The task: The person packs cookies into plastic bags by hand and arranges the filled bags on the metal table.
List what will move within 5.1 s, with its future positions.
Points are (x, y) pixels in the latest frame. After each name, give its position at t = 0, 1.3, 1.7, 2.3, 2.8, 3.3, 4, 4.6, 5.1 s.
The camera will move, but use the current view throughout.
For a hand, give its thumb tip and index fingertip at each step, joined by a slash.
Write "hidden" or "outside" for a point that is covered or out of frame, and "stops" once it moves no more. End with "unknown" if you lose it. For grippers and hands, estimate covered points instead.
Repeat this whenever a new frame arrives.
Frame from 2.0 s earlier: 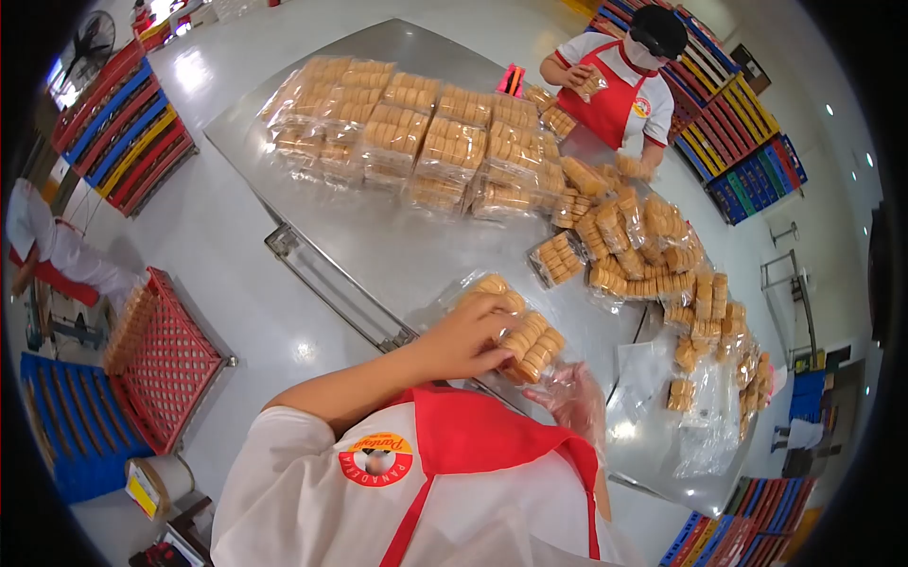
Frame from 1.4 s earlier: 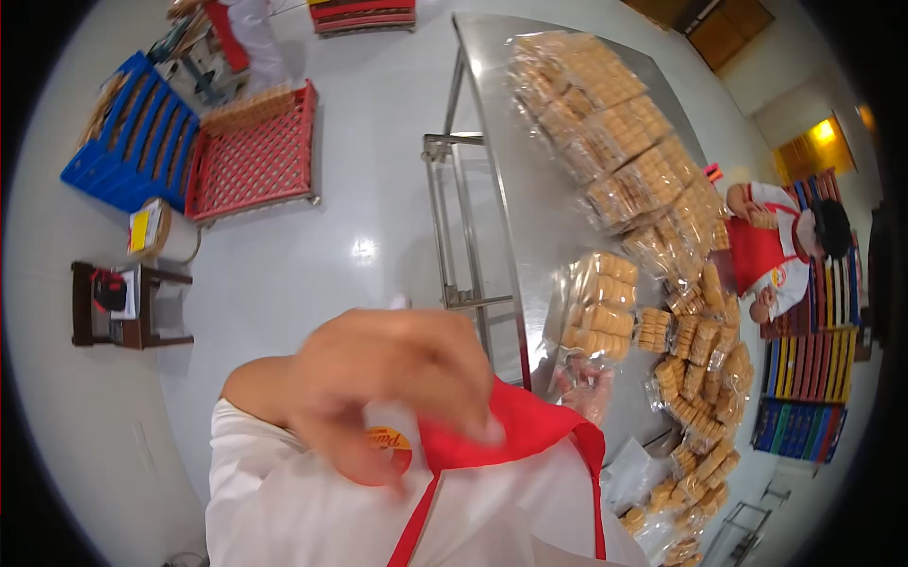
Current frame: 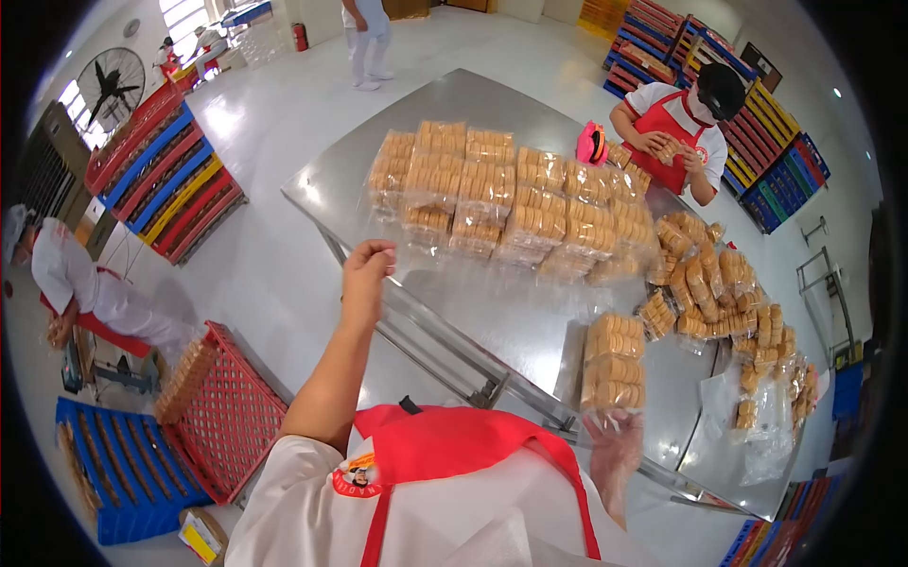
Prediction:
long clear bag filled with cookies: (614, 366) (390, 128) (409, 140) (404, 128) stops
large clear plastic bag: hidden hidden hidden (715, 402) (715, 402) (715, 402) (700, 411) (694, 423) (699, 399)
left hand: (387, 251)/(390, 244) (365, 133)/(393, 146) (375, 122)/(402, 133) (363, 268)/(368, 267) (669, 434)/(665, 433) (713, 409)/(718, 391) (721, 402)/(721, 399) (722, 421)/(720, 419) (708, 422)/(708, 417)
right hand: (641, 416)/(625, 413) (378, 142)/(373, 145) (440, 326)/(434, 328) outside (590, 530)/(585, 529) (658, 535)/(653, 532) (736, 433)/(734, 429) (736, 421)/(725, 413) (796, 431)/(810, 408)

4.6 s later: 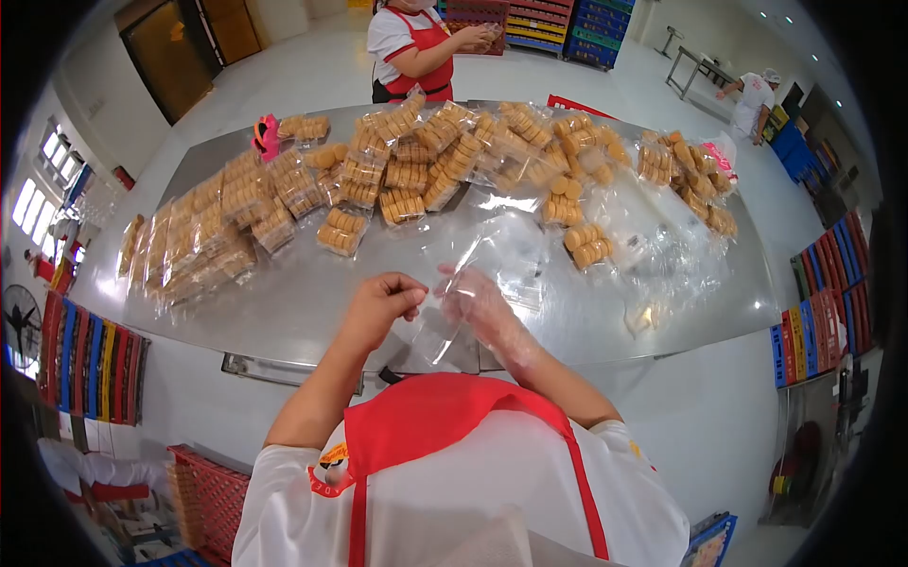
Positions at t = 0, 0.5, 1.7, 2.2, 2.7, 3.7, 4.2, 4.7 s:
large clear plastic bag: (457, 305) (423, 278) (408, 318) (406, 321) (393, 320) (420, 257) (409, 293) (372, 319)
left hand: (420, 294)/(421, 292) (379, 308)/(373, 303) (378, 292)/(384, 311) (383, 301)/(402, 313) (394, 327)/(393, 322) (473, 323)/(507, 291) (362, 247)/(363, 243) (333, 283)/(338, 291)
right hand: (460, 278)/(447, 277) (495, 236)/(518, 176) (403, 305)/(415, 304) (418, 292)/(419, 290) (389, 317)/(379, 267) (424, 263)/(411, 236) (389, 321)/(379, 237) (387, 339)/(376, 305)

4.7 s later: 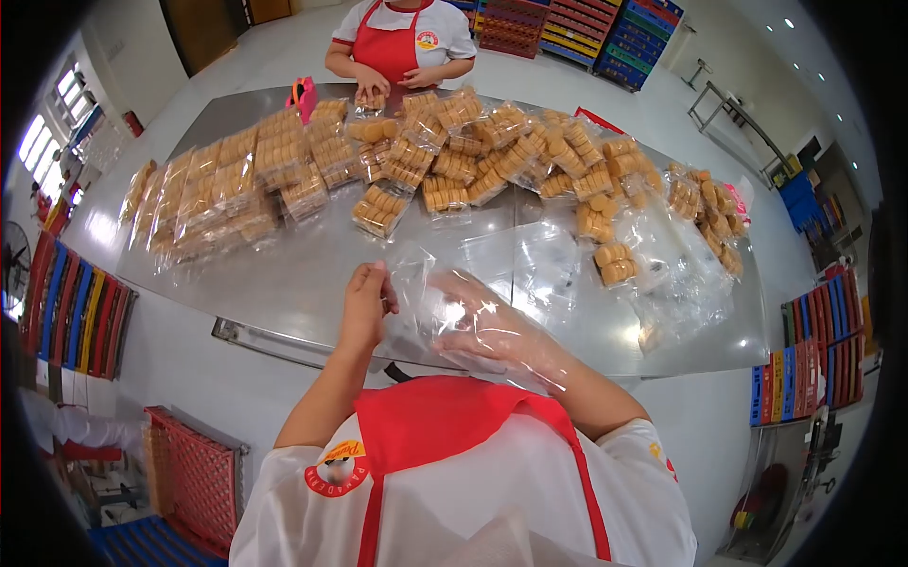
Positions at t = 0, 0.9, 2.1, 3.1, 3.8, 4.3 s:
large clear plastic bag: (461, 315) (495, 266) stops
small pack of round cookies: (445, 196) (445, 191) (494, 353) (475, 363) (460, 367) (451, 368)
left hand: (379, 265)/(383, 274) (473, 206)/(445, 183) (472, 306)/(476, 306) (470, 327)/(463, 325) (433, 334)/(433, 332) (423, 340)/(433, 342)
right hand: (441, 333)/(433, 296) (568, 333)/(574, 319) (514, 313)/(499, 310) (487, 321)/(476, 331) (477, 326)/(465, 320) (466, 337)/(459, 345)

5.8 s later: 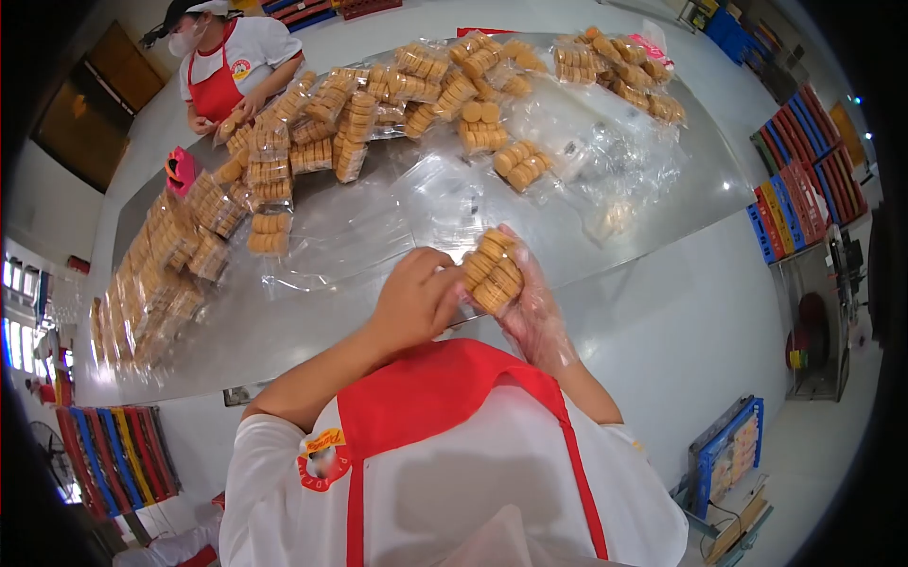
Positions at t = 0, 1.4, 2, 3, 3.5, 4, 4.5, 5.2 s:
large clear plastic bag: (362, 248) (363, 278) (408, 212) (344, 217) (379, 268) (365, 265) stops
small pack of round cookies: (492, 272) (369, 241) (378, 181) (284, 222) (351, 254) (329, 242) stops
left hand: (460, 289)/(462, 261) (292, 280)/(283, 203) (465, 339)/(498, 292) (235, 236)/(266, 186) (377, 306)/(387, 303) (366, 297)/(372, 302) (366, 252)/(369, 260) (342, 162)/(324, 141)
right hand: (519, 246)/(501, 231) (352, 284)/(328, 201) (377, 202)/(374, 179) (268, 248)/(222, 202) (345, 270)/(319, 251) (320, 253)/(297, 238) (449, 294)/(436, 296) (453, 279)/(441, 278)

